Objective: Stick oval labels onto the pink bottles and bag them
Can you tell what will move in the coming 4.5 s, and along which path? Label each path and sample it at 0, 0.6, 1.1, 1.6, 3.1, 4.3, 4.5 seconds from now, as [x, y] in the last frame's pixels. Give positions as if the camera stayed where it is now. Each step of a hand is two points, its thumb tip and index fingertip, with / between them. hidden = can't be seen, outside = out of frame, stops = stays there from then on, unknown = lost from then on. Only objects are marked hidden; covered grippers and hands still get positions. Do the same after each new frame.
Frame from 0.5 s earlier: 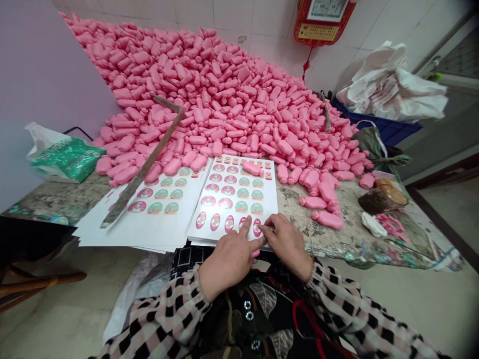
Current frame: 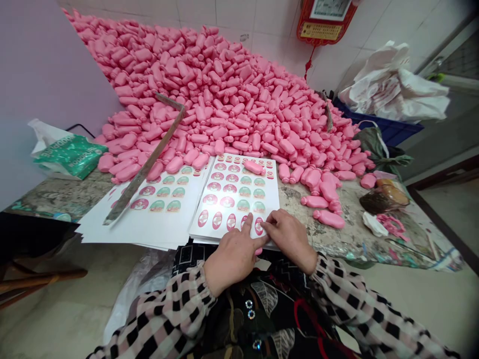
pink plastic bottle: [258, 251] [258, 252] [258, 253] [238, 230] [242, 227] [245, 229] [248, 242]
pink oval label: [259, 226] [259, 226] [260, 226] [270, 213] [251, 229] [247, 245] [246, 248]
left hand: [257, 251]/[270, 231] [257, 251]/[270, 232] [258, 251]/[270, 232] [248, 219]/[251, 221] [238, 203]/[253, 205] [256, 221]/[258, 218] [247, 220]/[257, 233]
right hand: [266, 223]/[269, 227] [270, 228]/[269, 232] [263, 221]/[270, 225] [273, 218]/[275, 224] [257, 231]/[261, 236] [251, 239]/[261, 233] [249, 237]/[261, 237]

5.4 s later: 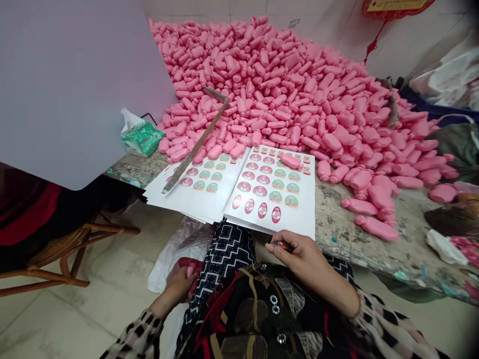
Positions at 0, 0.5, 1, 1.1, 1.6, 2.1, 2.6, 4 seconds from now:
white woven sack: [180, 254] [180, 254] [160, 259] [155, 258] [164, 271] [161, 264] [134, 281] [119, 262]
small metal tweezers: [283, 244] [271, 253] [234, 252] [232, 257] [218, 257] hidden hidden hidden
left hand: [196, 271]/[193, 273] [180, 274]/[166, 263] [173, 277]/[181, 267] [174, 281]/[183, 267] [179, 317]/[173, 312] [180, 290]/[182, 293] [168, 304]/[175, 299] [156, 270]/[172, 266]
right hand: [270, 247]/[272, 251] [259, 257]/[263, 259] [229, 260]/[233, 260] [225, 262]/[229, 261] [216, 264]/[217, 261] [205, 266]/[208, 258] [202, 255]/[200, 256] [209, 237]/[212, 244]

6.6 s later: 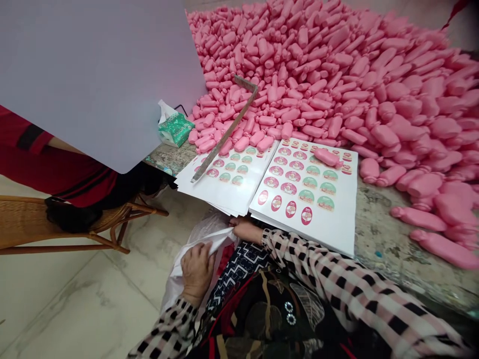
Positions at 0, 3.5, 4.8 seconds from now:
white woven sack: [201, 257] [129, 285] [151, 289]
left hand: [212, 255]/[210, 245] [61, 264]/[67, 268] [176, 230]/[177, 222]
right hand: [223, 227]/[224, 223] [146, 206]/[153, 207] [172, 231]/[180, 231]

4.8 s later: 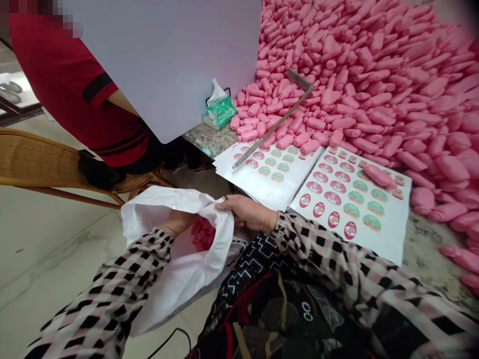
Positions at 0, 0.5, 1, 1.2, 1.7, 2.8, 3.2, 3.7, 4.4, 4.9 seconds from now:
white woven sack: [183, 259] [189, 258] [187, 258] [187, 259] [184, 258] [194, 234] [202, 230] [205, 243] [198, 259] [198, 262]
left hand: [205, 209]/[205, 202] [213, 211]/[217, 207] [203, 229]/[207, 232] [202, 237]/[206, 236] [207, 210]/[213, 207] [200, 209]/[202, 197] [169, 209]/[176, 193] [167, 216]/[156, 198] [159, 241]/[165, 237] [159, 227]/[163, 227]
right hand: [216, 210]/[223, 212] [210, 205]/[214, 199] [225, 198]/[222, 195] [226, 211]/[229, 208] [188, 239]/[190, 232] [212, 209]/[208, 203] [231, 213]/[227, 216] [248, 219]/[244, 222] [239, 212]/[241, 212] [267, 167]/[270, 163]

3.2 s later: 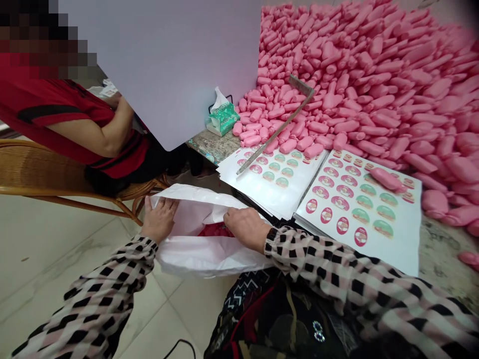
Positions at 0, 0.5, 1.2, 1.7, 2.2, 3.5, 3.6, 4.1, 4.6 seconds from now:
white woven sack: [206, 237] [210, 252] [203, 268] [203, 271] [196, 279] [191, 280] [195, 284] [197, 283] [204, 261]
left hand: [172, 216]/[179, 200] [171, 223]/[160, 205] [163, 249]/[169, 246] [164, 235]/[167, 235] [164, 251]/[168, 235] [164, 243]/[168, 241] [167, 245]/[170, 244] [170, 237]/[172, 240] [170, 244]/[173, 247]
right hand: [236, 220]/[232, 222] [253, 225]/[249, 228] [244, 218]/[246, 218] [271, 172]/[273, 168] [233, 204]/[225, 204] [231, 225]/[232, 227] [221, 234]/[223, 230] [226, 240]/[226, 239] [232, 225]/[232, 226]

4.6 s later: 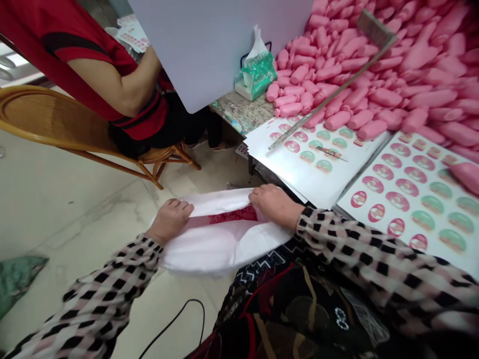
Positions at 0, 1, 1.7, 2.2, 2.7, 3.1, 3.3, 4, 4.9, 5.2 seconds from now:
white woven sack: [223, 234] [222, 225] [232, 214] [232, 223] [230, 228] [237, 232] [229, 237] [231, 229] [228, 222] [228, 218]
right hand: [256, 204]/[255, 205] [259, 213]/[265, 214] [253, 230]/[248, 227] [256, 256]/[259, 254] [266, 313]/[266, 301] [270, 210]/[260, 204] [278, 204]/[268, 196] [275, 259]/[269, 245] [270, 256]/[272, 260] [270, 254]/[273, 257]

